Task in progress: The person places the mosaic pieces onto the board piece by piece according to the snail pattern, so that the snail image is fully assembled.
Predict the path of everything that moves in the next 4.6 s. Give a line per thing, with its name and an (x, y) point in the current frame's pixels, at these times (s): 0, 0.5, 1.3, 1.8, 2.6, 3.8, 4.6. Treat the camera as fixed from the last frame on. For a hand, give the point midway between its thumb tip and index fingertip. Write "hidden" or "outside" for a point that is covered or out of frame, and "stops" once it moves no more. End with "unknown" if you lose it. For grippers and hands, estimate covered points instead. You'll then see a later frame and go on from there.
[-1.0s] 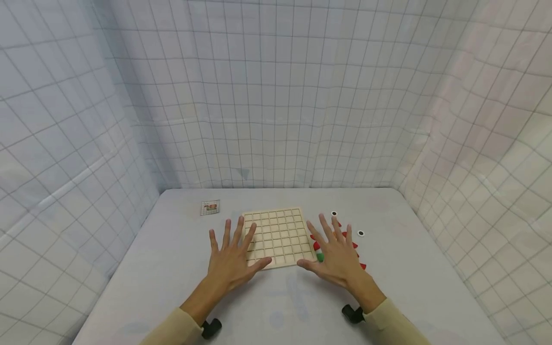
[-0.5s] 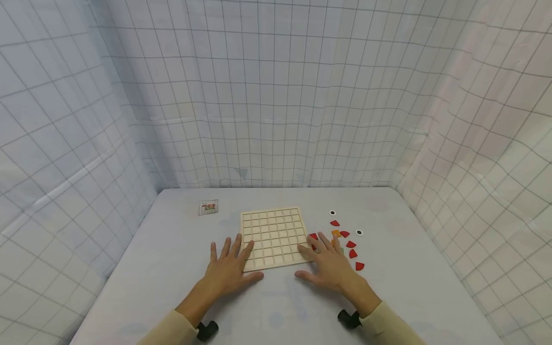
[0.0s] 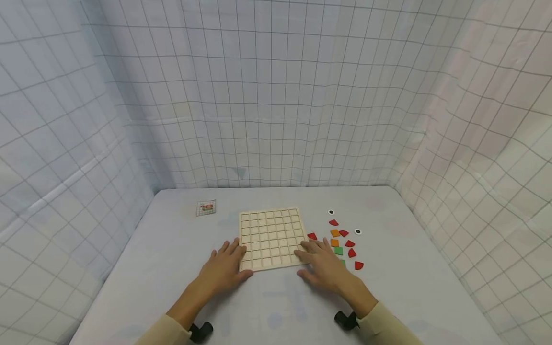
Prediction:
wooden grid board: (273, 237) (269, 241) (261, 245) stops
left hand: (241, 260) (233, 267) (228, 269) (232, 261) stops
right hand: (287, 262) (282, 264) (275, 270) (282, 262) (317, 213) stops

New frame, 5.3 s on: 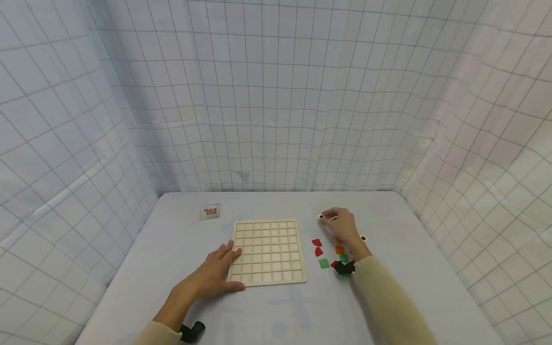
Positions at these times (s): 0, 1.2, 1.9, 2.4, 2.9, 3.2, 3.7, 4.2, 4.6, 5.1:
white eye tile with black dot: (322, 217) (279, 226) (258, 232) (249, 233) stops
right hand: (312, 218) (269, 227) (247, 233) (241, 234) (240, 233) (242, 234) (251, 239) (271, 241) (293, 238) (323, 231)

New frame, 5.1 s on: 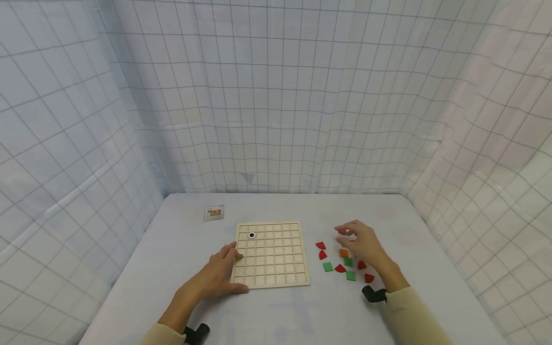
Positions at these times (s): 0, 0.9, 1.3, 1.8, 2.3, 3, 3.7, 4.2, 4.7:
white eye tile with black dot: (368, 242) (368, 242) (369, 242) (368, 241) (359, 236) (329, 231) (293, 231) (274, 234) (265, 234)
right hand: (327, 234) (358, 244) (358, 242) (358, 242) (349, 238) (319, 233) (283, 232) (264, 235) (255, 235)

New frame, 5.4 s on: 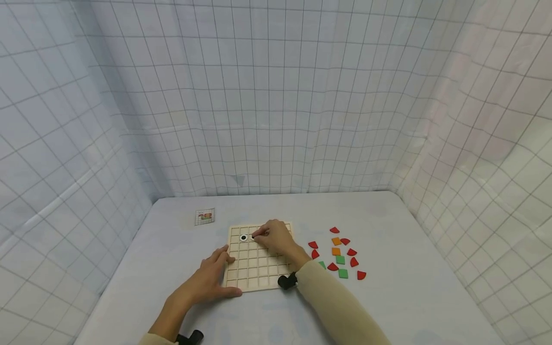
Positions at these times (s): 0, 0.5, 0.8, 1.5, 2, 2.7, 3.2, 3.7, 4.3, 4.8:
right hand: (245, 237) (244, 238) (245, 237) (254, 236) (274, 234) (303, 240) (299, 245) (299, 245) (299, 239) (301, 235)

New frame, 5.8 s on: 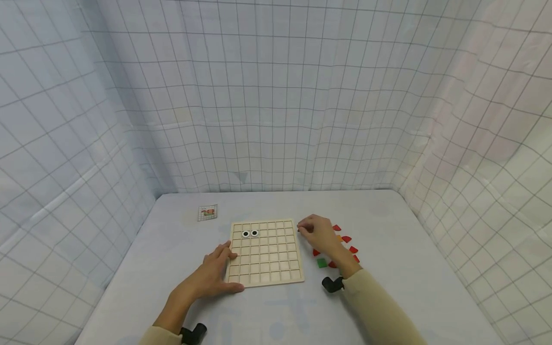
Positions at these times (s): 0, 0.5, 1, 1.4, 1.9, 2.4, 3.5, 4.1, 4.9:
red quarter-circle tile: (300, 229) (284, 230) (267, 234) (254, 238) (246, 242) stops
left hand: (232, 275) (232, 275) (232, 273) (233, 274) (233, 274) (235, 270) (233, 262) stops
right hand: (290, 229) (275, 229) (259, 233) (246, 236) (238, 238) (237, 242) (253, 247) (280, 247) (300, 253)

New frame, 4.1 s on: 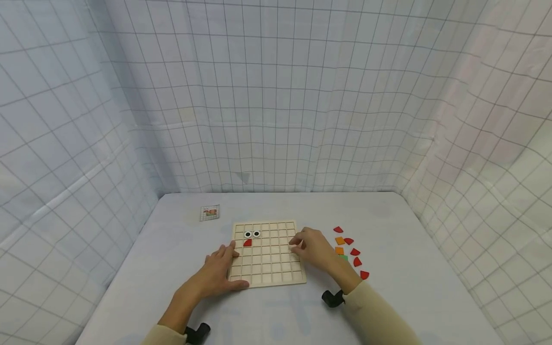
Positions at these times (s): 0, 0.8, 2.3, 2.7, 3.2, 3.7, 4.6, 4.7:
red quarter-circle tile: (318, 252) (318, 252) (318, 249) (318, 249) (320, 248) (317, 244) (304, 242) (301, 242)
right hand: (282, 248) (302, 254) (305, 252) (307, 252) (309, 249) (305, 244) (291, 244) (289, 244)

